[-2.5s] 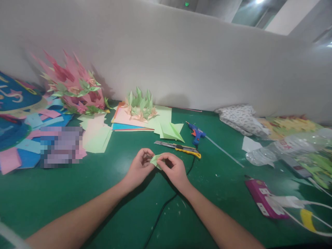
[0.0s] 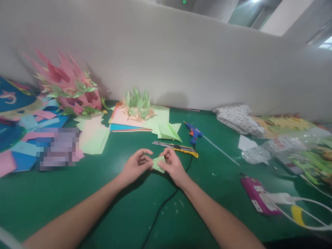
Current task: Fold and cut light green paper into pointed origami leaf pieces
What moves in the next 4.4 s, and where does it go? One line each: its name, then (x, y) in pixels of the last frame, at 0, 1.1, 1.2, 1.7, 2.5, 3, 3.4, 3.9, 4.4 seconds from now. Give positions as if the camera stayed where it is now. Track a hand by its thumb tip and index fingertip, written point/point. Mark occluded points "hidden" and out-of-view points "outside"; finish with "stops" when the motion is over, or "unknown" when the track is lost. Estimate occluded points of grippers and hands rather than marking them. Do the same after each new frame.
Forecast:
left hand: (155, 163)/(152, 154) (156, 167)/(156, 158) (155, 167)/(156, 159) (153, 160)/(153, 161) (155, 162)/(154, 159) (155, 159)/(154, 159) (156, 161)/(153, 163) (153, 159)/(150, 161) (156, 163)/(152, 165)
right hand: (158, 162)/(165, 156) (161, 156)/(158, 157) (162, 155)/(159, 157) (157, 161)/(157, 159) (157, 161)/(157, 162) (157, 161)/(158, 163) (157, 162)/(160, 157) (156, 162)/(159, 153) (155, 162)/(158, 156)

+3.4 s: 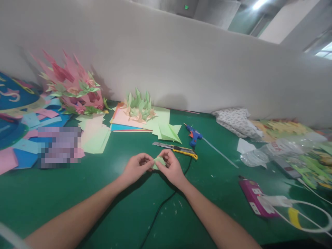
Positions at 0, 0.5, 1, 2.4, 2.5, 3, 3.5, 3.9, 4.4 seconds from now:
right hand: (157, 162)/(160, 157) (156, 163)/(159, 153) (156, 162)/(158, 156) (156, 166)/(153, 166) (157, 165)/(154, 166) (158, 164)/(157, 164) (158, 164)/(158, 162) (157, 166)/(155, 160) (157, 165)/(158, 155)

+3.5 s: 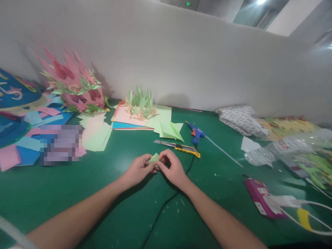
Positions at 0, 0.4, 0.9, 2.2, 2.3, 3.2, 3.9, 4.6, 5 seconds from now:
left hand: (160, 162)/(158, 164) (157, 164)/(156, 160) (157, 159)/(158, 156) (160, 162)/(157, 166) (161, 162)/(158, 166) (160, 162)/(157, 167) (156, 160)/(152, 154) (156, 157)/(155, 154) (155, 156)/(155, 153)
right hand: (159, 162)/(160, 160) (158, 164)/(157, 158) (158, 162)/(160, 153) (160, 164)/(161, 154) (161, 163)/(162, 153) (161, 164)/(160, 157) (159, 164)/(161, 162) (160, 163)/(159, 157) (159, 162)/(158, 158)

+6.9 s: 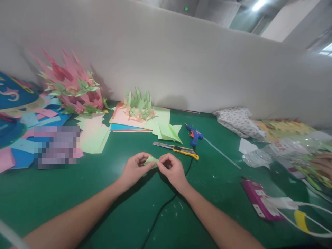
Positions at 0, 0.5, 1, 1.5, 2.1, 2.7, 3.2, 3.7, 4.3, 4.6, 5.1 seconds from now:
small folded light green origami paper: (152, 162) (151, 163) (151, 162) (154, 163) (156, 161) (158, 161) (159, 163) (158, 161) (158, 163) stops
right hand: (158, 163)/(161, 165) (157, 162)/(160, 160) (157, 163)/(156, 157) (156, 165)/(156, 157) (158, 161)/(158, 163) (159, 161)/(159, 156) (160, 160)/(160, 158) (158, 163)/(157, 160) (158, 160)/(158, 161) (157, 160)/(158, 161) (156, 164)/(160, 157)

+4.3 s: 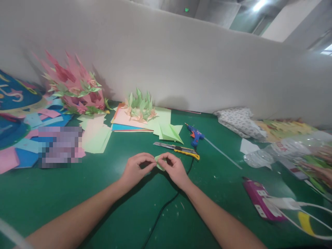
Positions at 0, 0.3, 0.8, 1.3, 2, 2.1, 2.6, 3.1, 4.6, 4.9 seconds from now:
left hand: (155, 163)/(156, 164) (156, 163)/(154, 162) (157, 165)/(153, 161) (156, 162)/(151, 157) (158, 167)/(155, 160) (159, 168)/(156, 160) (156, 160)/(154, 156) (157, 162)/(152, 158) (158, 160)/(156, 165) (158, 159)/(156, 165)
right hand: (159, 160)/(159, 161) (159, 160)/(159, 161) (158, 164)/(161, 157) (160, 164)/(161, 154) (160, 166)/(161, 159) (160, 167)/(162, 160) (161, 161)/(161, 156) (158, 162)/(159, 163) (158, 165)/(154, 166) (156, 167)/(153, 166)

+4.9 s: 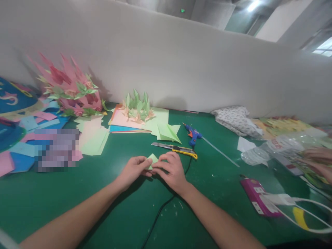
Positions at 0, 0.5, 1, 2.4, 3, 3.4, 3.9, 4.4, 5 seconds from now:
left hand: (155, 159)/(154, 165) (157, 162)/(157, 166) (158, 164)/(156, 169) (158, 166)/(156, 167) (158, 166)/(155, 170) (157, 165)/(155, 168) (154, 162)/(153, 167) (153, 163)/(148, 157) (152, 162)/(151, 162)
right hand: (154, 168)/(151, 167) (157, 164)/(156, 166) (157, 164)/(158, 166) (157, 166)/(157, 161) (156, 167)/(156, 164) (155, 168)/(155, 162) (160, 162)/(158, 162) (157, 169)/(157, 165) (155, 170)/(156, 161)

